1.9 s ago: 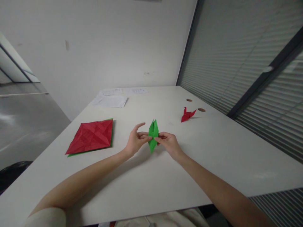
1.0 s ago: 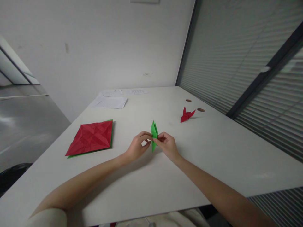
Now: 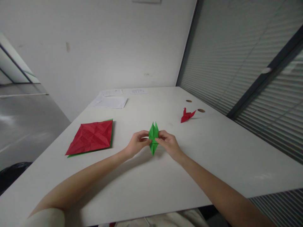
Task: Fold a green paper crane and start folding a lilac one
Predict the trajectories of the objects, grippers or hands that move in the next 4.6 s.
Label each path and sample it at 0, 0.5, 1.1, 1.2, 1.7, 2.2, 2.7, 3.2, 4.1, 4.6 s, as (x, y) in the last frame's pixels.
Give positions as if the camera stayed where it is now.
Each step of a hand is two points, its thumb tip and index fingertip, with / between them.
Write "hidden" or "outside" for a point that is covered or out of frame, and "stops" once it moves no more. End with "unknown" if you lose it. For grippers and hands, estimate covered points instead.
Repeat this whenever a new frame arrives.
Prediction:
left hand: (154, 141)/(153, 136) (154, 140)/(153, 138) (153, 139)/(154, 137) (154, 140)/(154, 136) (153, 138)/(153, 135) (154, 139)/(152, 135) (154, 139)/(152, 142) (154, 140)/(151, 142) (156, 148)/(155, 147) (159, 153)/(155, 155)
right hand: (155, 139)/(155, 136) (154, 140)/(154, 138) (156, 139)/(153, 141) (155, 138)/(154, 140) (155, 138)/(158, 133) (154, 138)/(155, 138) (153, 139)/(156, 142) stops

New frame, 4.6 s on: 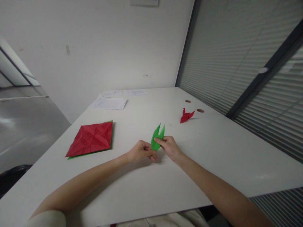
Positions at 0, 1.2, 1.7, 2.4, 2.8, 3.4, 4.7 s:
green paper crane: (157, 139) (152, 145) (150, 151) (143, 153) (144, 151) stops
left hand: (159, 153)/(155, 156) (153, 144)/(153, 142) (154, 146)/(154, 144) (154, 144)/(153, 145) (155, 141)/(153, 143) stops
right hand: (154, 139)/(155, 144) (155, 137)/(155, 142) (155, 141)/(154, 132) (155, 142)/(155, 143) (155, 140)/(153, 141) stops

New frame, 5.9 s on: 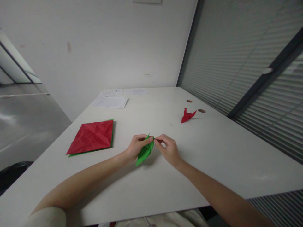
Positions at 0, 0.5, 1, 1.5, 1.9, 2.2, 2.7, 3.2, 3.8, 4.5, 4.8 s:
green paper crane: (145, 150) (145, 151) (145, 150) (151, 141) (151, 141) (151, 142) (154, 137) (150, 135) (153, 137) stops
left hand: (154, 139)/(153, 141) (155, 140)/(152, 143) (152, 137)/(151, 141) (144, 130)/(145, 129) (152, 136)/(151, 135) (153, 138)/(152, 140) (151, 137)/(146, 132) (149, 136)/(147, 130) (150, 138)/(149, 134) (149, 136)/(147, 138) (148, 135)/(147, 137)
right hand: (155, 140)/(154, 142) (156, 141)/(156, 145) (152, 143)/(153, 143) (156, 138)/(159, 140) (156, 138)/(159, 140) (154, 139)/(156, 141) (157, 136)/(161, 141) (160, 135)/(158, 131) (156, 139)/(157, 140) (158, 136)/(160, 137) (159, 134)/(160, 135)

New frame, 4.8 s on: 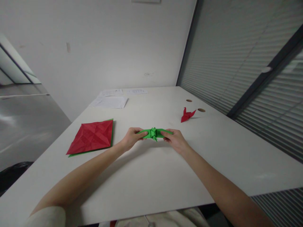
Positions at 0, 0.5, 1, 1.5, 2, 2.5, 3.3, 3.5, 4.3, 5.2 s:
green paper crane: (153, 134) (153, 133) (152, 129) (149, 135) (152, 138) (152, 139) (152, 134) (156, 137) (158, 139) (159, 140)
left hand: (149, 133)/(147, 135) (148, 132)/(146, 134) (140, 124)/(138, 121) (150, 138)/(151, 130) (154, 142)/(153, 135) (157, 145)/(155, 136) (156, 138)/(153, 142) (157, 141)/(154, 144) (157, 144)/(154, 149) (157, 148)/(155, 151)
right hand: (160, 132)/(161, 133) (161, 131)/(162, 132) (160, 132)/(162, 137) (154, 139)/(153, 140) (153, 141)/(152, 142) (160, 131)/(157, 130) (162, 130)/(162, 129) (158, 131)/(158, 134) (160, 131)/(159, 135) (160, 132)/(160, 136)

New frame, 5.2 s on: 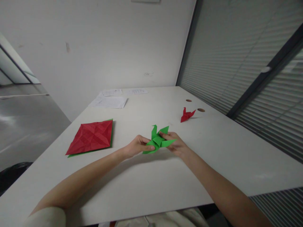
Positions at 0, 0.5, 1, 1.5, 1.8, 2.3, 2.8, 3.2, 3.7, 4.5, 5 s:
green paper crane: (158, 141) (158, 140) (158, 140) (158, 140) (158, 139) (159, 139) (161, 140) (158, 145) (150, 136) (179, 113) hidden
left hand: (156, 149)/(154, 153) (155, 148)/(156, 150) (156, 147)/(157, 149) (156, 147)/(157, 149) (156, 147)/(156, 150) (158, 149)/(157, 152) (149, 134)/(155, 145) (154, 143)/(153, 141) (146, 131)/(146, 133) (145, 135)/(144, 131) (147, 137)/(146, 135)
right hand: (159, 132)/(159, 137) (159, 132)/(159, 135) (160, 131)/(159, 135) (160, 131)/(159, 136) (159, 131)/(160, 135) (160, 130)/(163, 134) (160, 131)/(163, 133) (156, 134)/(157, 138) (160, 132)/(158, 129) (185, 110)/(187, 111) unknown

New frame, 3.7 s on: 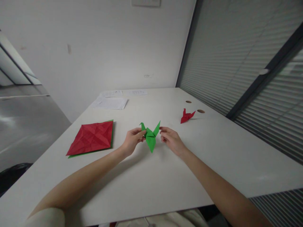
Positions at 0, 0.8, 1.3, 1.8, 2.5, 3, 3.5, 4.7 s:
green paper crane: (151, 136) (179, 115) hidden hidden (197, 118) stops
stack of origami sheets, red on top: (93, 138) (93, 138) (93, 138) (93, 138) (93, 138) (94, 133) (92, 133) (89, 132)
left hand: (147, 131)/(146, 134) (146, 135)/(145, 131) (147, 137)/(147, 135) (149, 140)/(149, 141) (111, 144)/(114, 132) (97, 146)/(111, 135) (97, 145)/(108, 136) (99, 142)/(103, 135)
right hand: (161, 133)/(158, 129) (185, 111)/(187, 112) unknown

